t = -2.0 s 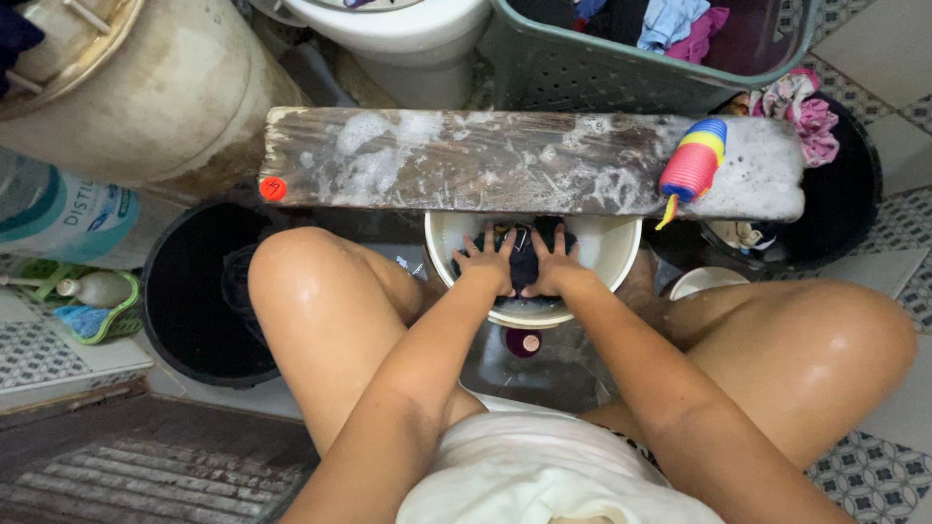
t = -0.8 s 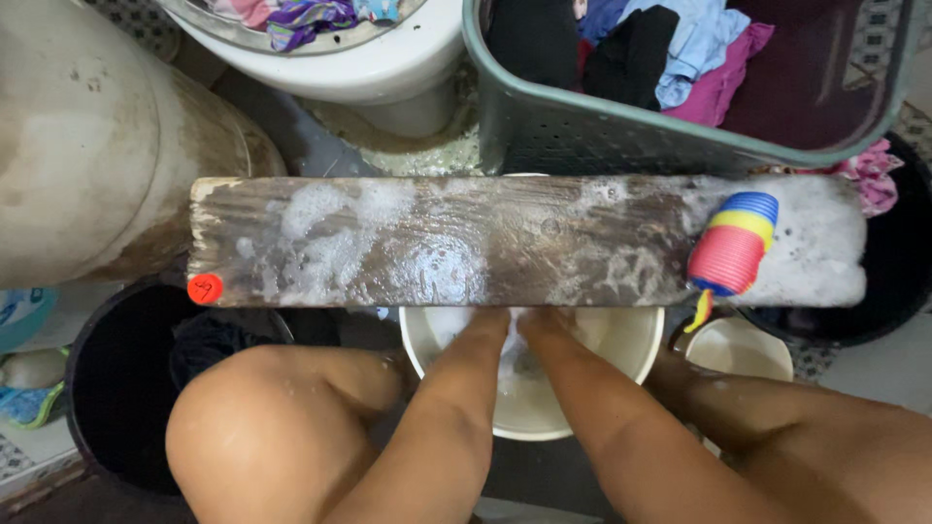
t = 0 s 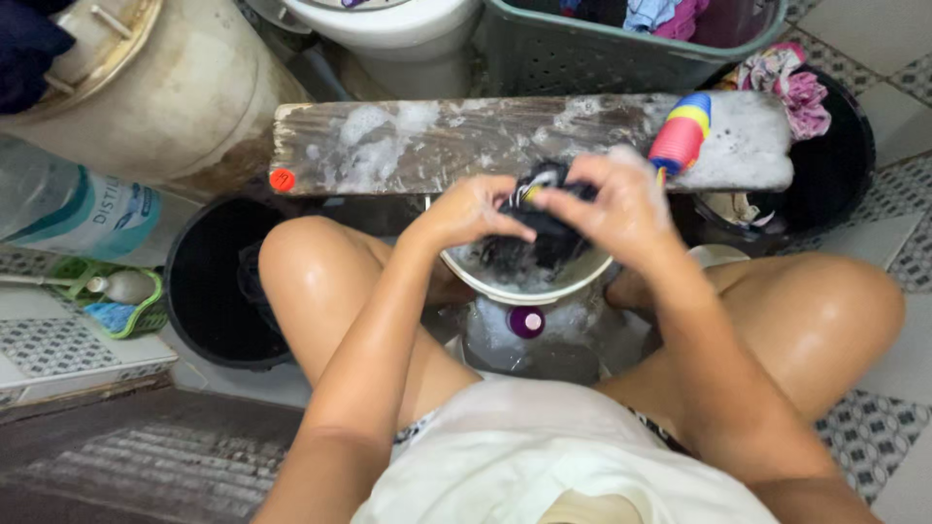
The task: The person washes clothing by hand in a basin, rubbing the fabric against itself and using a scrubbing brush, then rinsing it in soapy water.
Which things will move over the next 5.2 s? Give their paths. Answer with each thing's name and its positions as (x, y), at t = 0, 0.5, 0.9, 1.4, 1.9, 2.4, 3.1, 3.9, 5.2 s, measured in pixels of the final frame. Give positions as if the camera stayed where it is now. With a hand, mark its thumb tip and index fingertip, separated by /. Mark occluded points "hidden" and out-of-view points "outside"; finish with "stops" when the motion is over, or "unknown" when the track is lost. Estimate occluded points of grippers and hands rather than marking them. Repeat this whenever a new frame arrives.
black printed garment: (539, 221) (538, 230) (512, 226) (534, 243) (542, 246) (584, 246) (524, 227) (518, 253) (558, 223)
red, yellow and blue scrubber: (680, 134) (680, 134) (680, 134) (680, 134) (680, 134) (680, 134) (680, 134) (680, 134) (701, 147)
soapy wooden plank: (530, 143) (530, 143) (530, 143) (530, 143) (530, 143) (530, 143) (530, 143) (530, 143) (527, 172)
left hand: (527, 243)/(526, 213) (558, 197)/(557, 170) (516, 184)/(535, 182) (529, 191)/(540, 200) (458, 141)/(486, 144) (557, 238)/(534, 122) (495, 184)/(519, 173) (491, 203)/(509, 169) (483, 203)/(489, 156)
right hand: (544, 205)/(570, 195) (522, 166)/(553, 157) (498, 233)/(503, 215) (592, 182)/(579, 193) (630, 212)/(631, 213) (649, 167)/(628, 130) (560, 256)/(551, 239) (562, 261)/(572, 226) (651, 162)/(695, 121)

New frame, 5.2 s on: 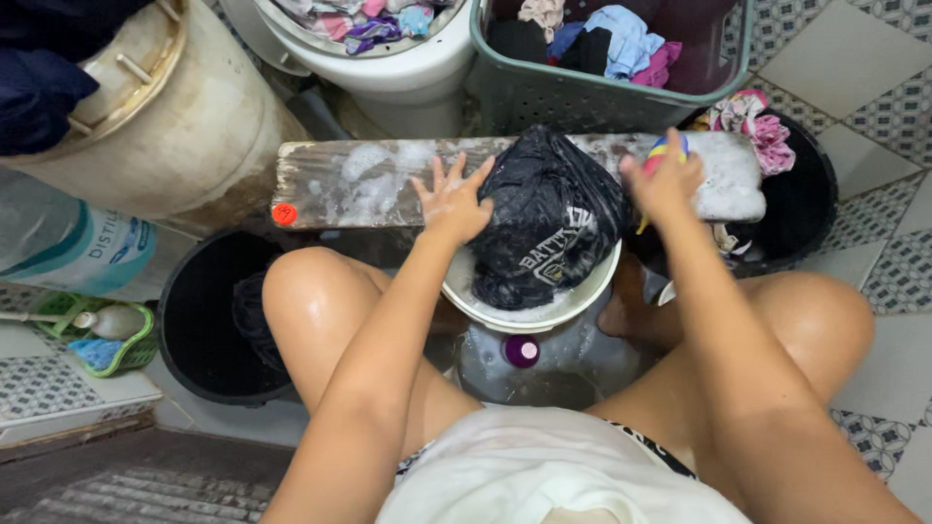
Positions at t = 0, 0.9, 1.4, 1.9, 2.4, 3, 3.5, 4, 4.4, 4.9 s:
black printed garment: (546, 218) (538, 230) (548, 240) (539, 237) (515, 264) (539, 239) (534, 245) (536, 237) (543, 228) (521, 235)
red, yellow and blue scrubber: (663, 154) (571, 145) (553, 188) (555, 247) (576, 285) (615, 212) (527, 198) (575, 146) (634, 149) (664, 171)
left hand: (482, 202)/(486, 163) (485, 214)/(478, 179) (511, 263)/(506, 237) (505, 254)/(511, 240) (475, 235)/(481, 229) (497, 239)/(483, 231) (493, 239)/(471, 179) (508, 254)/(467, 185) (503, 248)/(460, 178) (554, 226)/(546, 192)
right hand: (624, 171)/(656, 134) (553, 174)/(549, 137) (576, 213)/(546, 169) (585, 263)/(548, 230) (602, 307)/(556, 266) (605, 229)/(600, 173) (517, 221)/(511, 190) (567, 157)/(579, 119) (626, 159)/(651, 111) (574, 169)/(583, 169)

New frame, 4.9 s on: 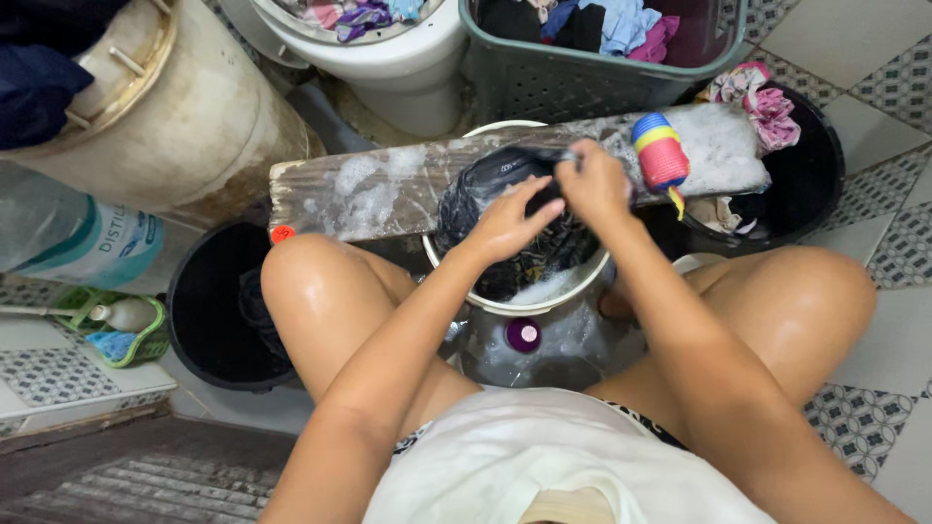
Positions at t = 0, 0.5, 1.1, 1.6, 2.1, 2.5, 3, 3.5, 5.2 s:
black printed garment: (517, 221) (517, 178) (515, 249) (518, 203) (475, 229) (518, 246) (466, 219) (534, 206) (525, 202)
red, yellow and blue scrubber: (660, 151) (660, 151) (660, 151) (660, 151) (660, 151) (660, 151) (660, 151) (660, 151) (644, 139)
left hand: (549, 211)/(541, 177) (457, 116)/(513, 118) (502, 164)/(521, 188) (422, 143)/(529, 154) (517, 198)/(542, 211) (511, 177)/(545, 200) (504, 177)/(533, 187) (484, 173)/(514, 189) (444, 187)/(439, 211)
right hand: (569, 153)/(577, 153) (543, 195)/(555, 166) (524, 180)/(530, 197) (574, 191)/(546, 203) (493, 209)/(486, 206) (574, 149)/(565, 162) (482, 208)/(490, 192) (590, 125)/(610, 142) (630, 147)/(648, 124)

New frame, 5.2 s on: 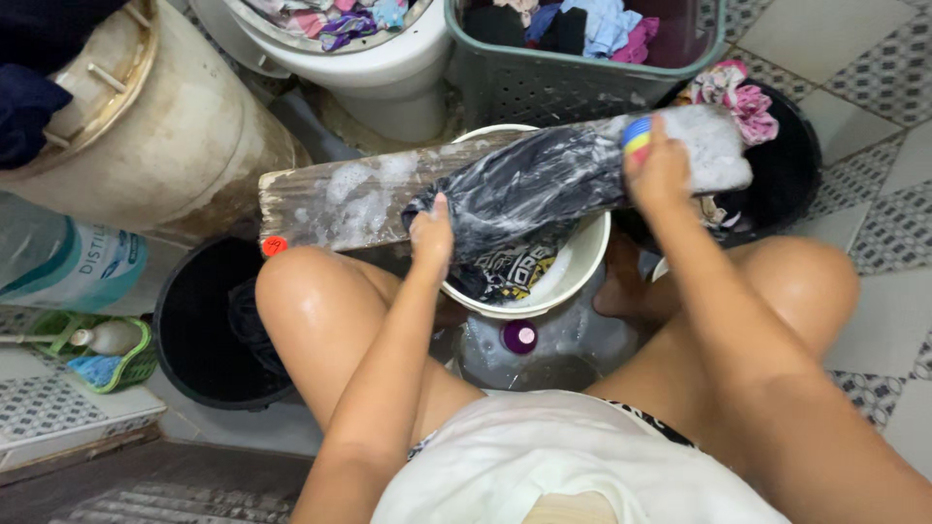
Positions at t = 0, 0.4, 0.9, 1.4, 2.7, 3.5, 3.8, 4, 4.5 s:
black printed garment: (521, 207) (551, 217) (494, 256) (521, 265) (506, 243) (499, 251) (519, 271) (517, 277) (514, 359)
red, yellow and blue scrubber: (639, 143) (661, 158) (661, 158) (661, 158) (526, 164) (644, 158) stops
left hand: (440, 195)/(436, 218) (522, 188)/(557, 194) (495, 196)/(475, 184) (470, 235)/(476, 227) (470, 200)/(460, 201) (470, 155)/(469, 149) (513, 282)/(505, 253) (516, 319)/(512, 248) (518, 329)/(514, 278)
right hand: (625, 150)/(642, 128) (589, 167)/(600, 162) (490, 233)/(494, 231) (556, 240)/(598, 255) (517, 191)/(522, 166) (519, 233)/(521, 229) (549, 257)/(561, 249) (531, 291)/(542, 282) (511, 325)/(522, 313)

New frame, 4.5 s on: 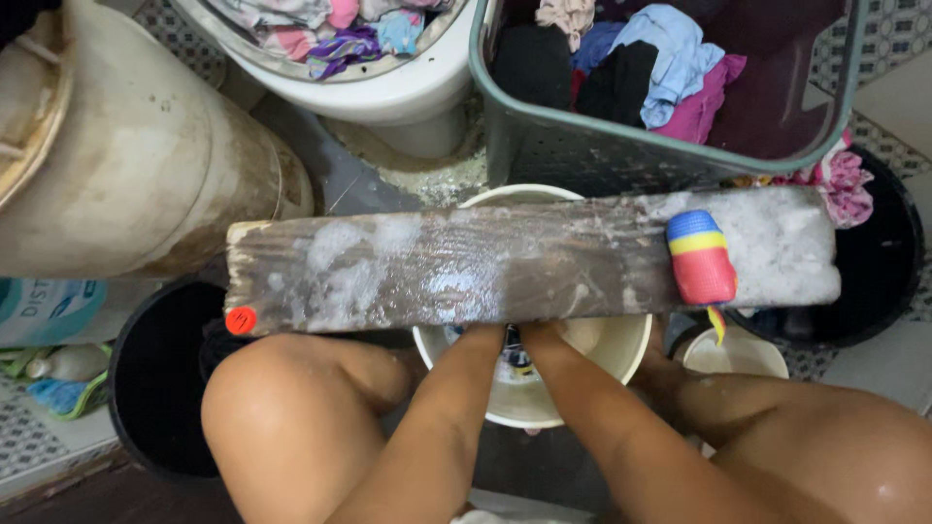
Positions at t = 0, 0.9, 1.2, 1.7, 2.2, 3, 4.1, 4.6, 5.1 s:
black printed garment: (514, 354) (532, 229) (530, 237) (534, 221) (523, 207) (539, 270) (535, 221) (523, 226) (528, 220)
red, yellow and blue scrubber: (700, 258) (700, 258) (700, 258) (700, 258) (700, 258) (700, 258) (652, 141) (562, 179) (592, 155)
left hand: (520, 324)/(519, 272) (506, 207)/(511, 186) (482, 215)/(475, 193) (523, 186)/(529, 177) (448, 146)/(449, 161) (526, 186)/(548, 195) (451, 157)/(444, 169) (458, 182)/(438, 186) (460, 183)/(439, 187)
right hand: (513, 319)/(525, 307) (564, 212)/(540, 218) (564, 199)/(565, 203) (544, 180)/(559, 145) (606, 179)/(623, 178) (498, 195)/(504, 203) (630, 138)/(655, 102) (556, 196)/(551, 158) (573, 174)/(583, 135)

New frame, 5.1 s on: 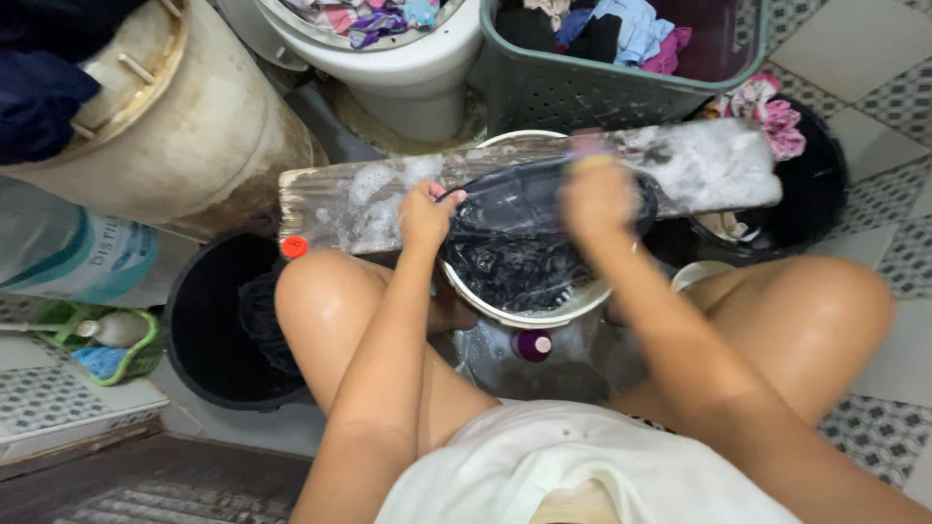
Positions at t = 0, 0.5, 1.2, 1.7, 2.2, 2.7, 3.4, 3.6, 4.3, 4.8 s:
black printed garment: (530, 230) (530, 222) (530, 246) (590, 197) (557, 229) (563, 232) (570, 227) (563, 242) (608, 206) (557, 227)
red, yellow and blue scrubber: (590, 164) (612, 218) (604, 200) (865, 103) (643, 153) (602, 136) (545, 194) (557, 192) (886, 148) (592, 183)
left hand: (462, 195)/(441, 199) (452, 187)/(433, 193) (522, 179)/(515, 188) (451, 165)/(460, 173) (478, 208)/(452, 214) (472, 220)/(459, 212) (466, 224)/(453, 216) (492, 223)/(486, 215) (465, 228)/(459, 217) (474, 212)/(460, 201)
right hand: (575, 184)/(583, 146) (600, 228)/(655, 185) (584, 233)/(568, 177) (789, 116)/(791, 116) (597, 173)/(602, 148) (573, 159)/(588, 130) (540, 213)/(544, 191) (568, 206)/(567, 146) (895, 134)/(855, 106) (582, 204)/(588, 176)

